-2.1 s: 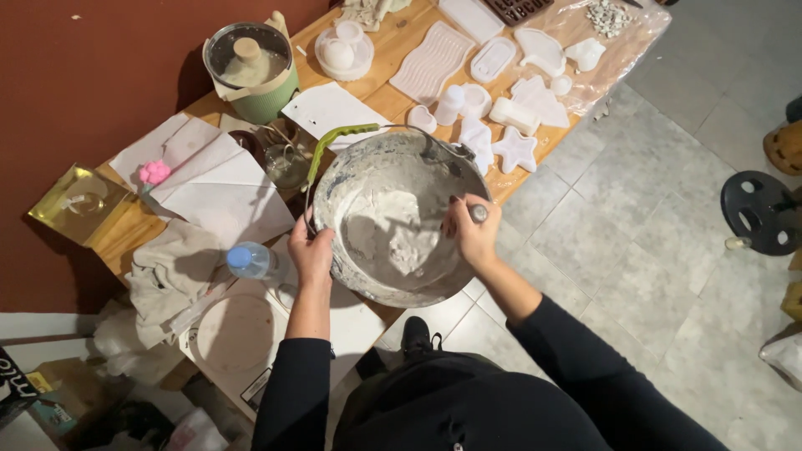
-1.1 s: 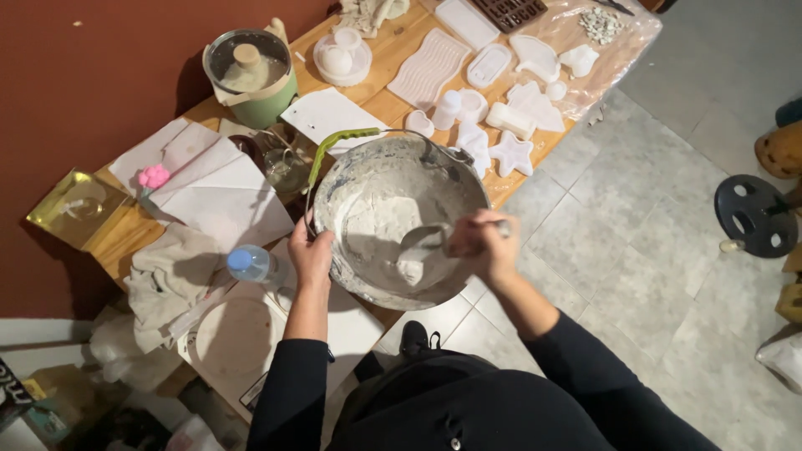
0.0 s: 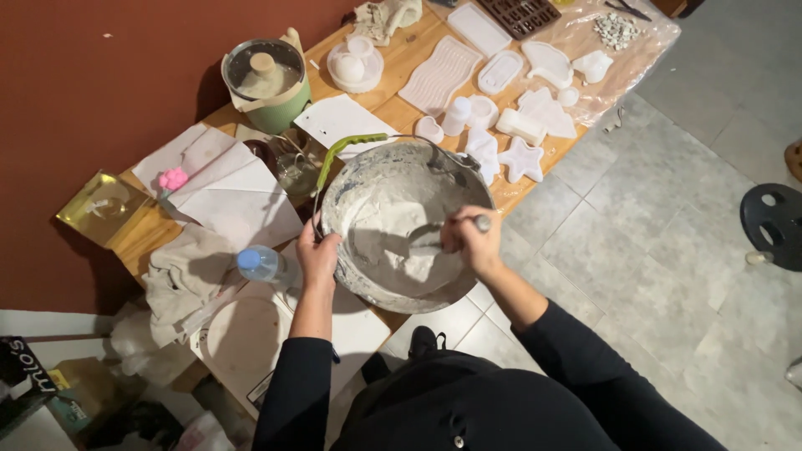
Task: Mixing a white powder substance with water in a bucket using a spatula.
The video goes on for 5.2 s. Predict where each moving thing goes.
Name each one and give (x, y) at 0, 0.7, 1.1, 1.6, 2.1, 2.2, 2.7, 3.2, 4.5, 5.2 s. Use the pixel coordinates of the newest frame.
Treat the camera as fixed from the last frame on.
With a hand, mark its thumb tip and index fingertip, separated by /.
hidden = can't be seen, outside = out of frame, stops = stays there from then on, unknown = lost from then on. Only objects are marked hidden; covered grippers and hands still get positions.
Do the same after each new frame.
metal spatula with grey handle: (444, 236) (399, 187) (440, 236) (435, 201) (421, 248) (427, 262) (415, 208) (437, 192) (443, 192) (418, 194)
right hand: (455, 222)/(449, 227) (400, 181)/(399, 189) (456, 218)/(450, 225) (443, 186)/(443, 202) (431, 243)/(436, 257) (442, 258)/(447, 268) (422, 204)/(420, 218) (445, 186)/(444, 195) (449, 187)/(451, 194) (426, 187)/(431, 198)

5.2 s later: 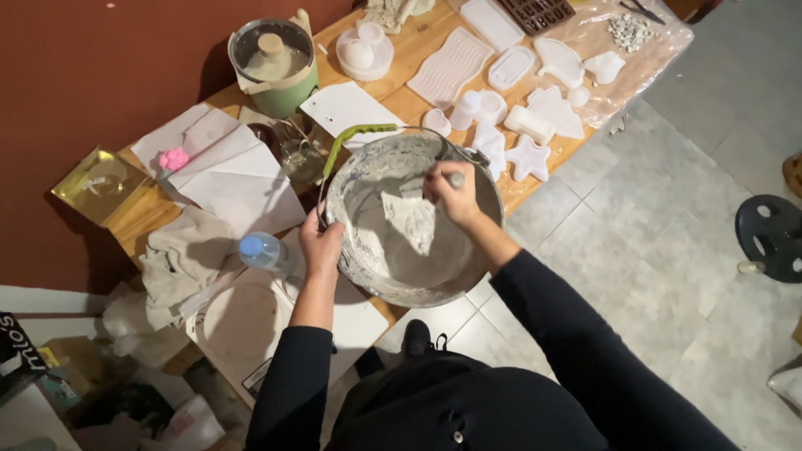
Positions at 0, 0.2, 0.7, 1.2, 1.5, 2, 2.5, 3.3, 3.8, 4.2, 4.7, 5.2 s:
metal spatula with grey handle: (429, 185) (462, 244) (439, 220) (436, 212) (470, 242) (426, 170) (444, 244) (438, 197) (423, 174) (457, 234) (439, 176) (457, 206)
right hand: (437, 179)/(441, 191) (466, 240)/(475, 252) (445, 221)/(451, 236) (443, 213)/(449, 226) (492, 251)/(494, 257) (435, 164)/(433, 169) (459, 246)/(459, 253) (444, 192)/(449, 202) (437, 172)/(436, 177) (473, 220)/(466, 239) (447, 154)/(442, 173) (466, 192)/(466, 205)

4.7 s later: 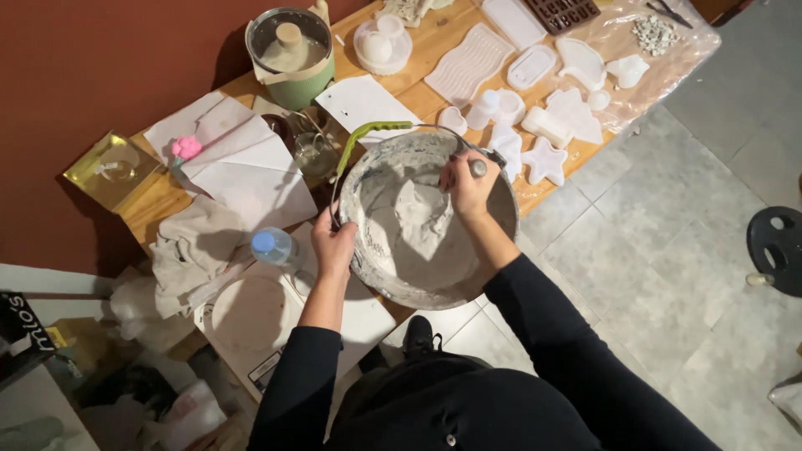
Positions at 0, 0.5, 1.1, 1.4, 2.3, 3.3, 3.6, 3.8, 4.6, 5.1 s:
metal spatula with grey handle: (451, 179) (469, 210) (454, 184) (467, 217) (472, 194) (453, 196) (465, 236) (446, 192) (438, 208) (458, 181)
right hand: (460, 157)/(454, 176) (478, 196)/(478, 210) (463, 180)/(464, 189) (479, 205)/(478, 205) (487, 217)/(487, 210) (471, 229)/(472, 221) (492, 258)/(486, 243) (457, 219)/(460, 212) (455, 236)/(455, 224) (476, 219)/(476, 211)

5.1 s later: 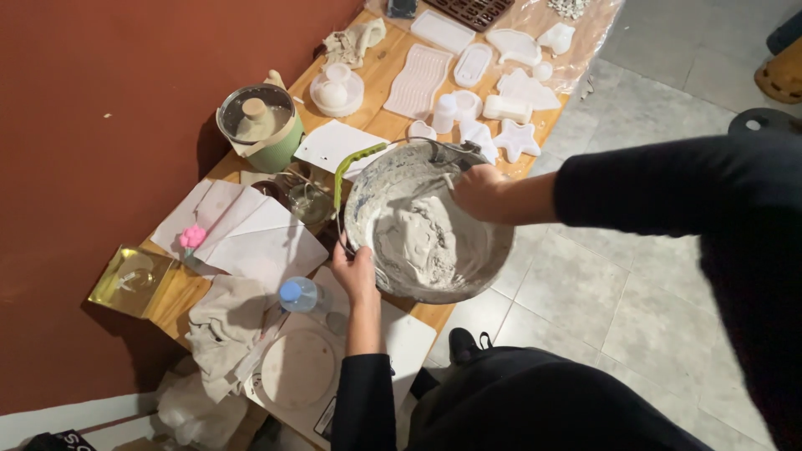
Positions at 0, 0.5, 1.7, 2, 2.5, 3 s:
metal spatula with grey handle: (454, 184) (452, 247) (484, 236) (453, 195) (461, 206) (459, 201)
right hand: (482, 212)/(480, 204) (460, 252)/(471, 257) (489, 234)/(507, 252) (476, 211)/(475, 205) (496, 206)/(496, 201) (485, 221)/(479, 216)

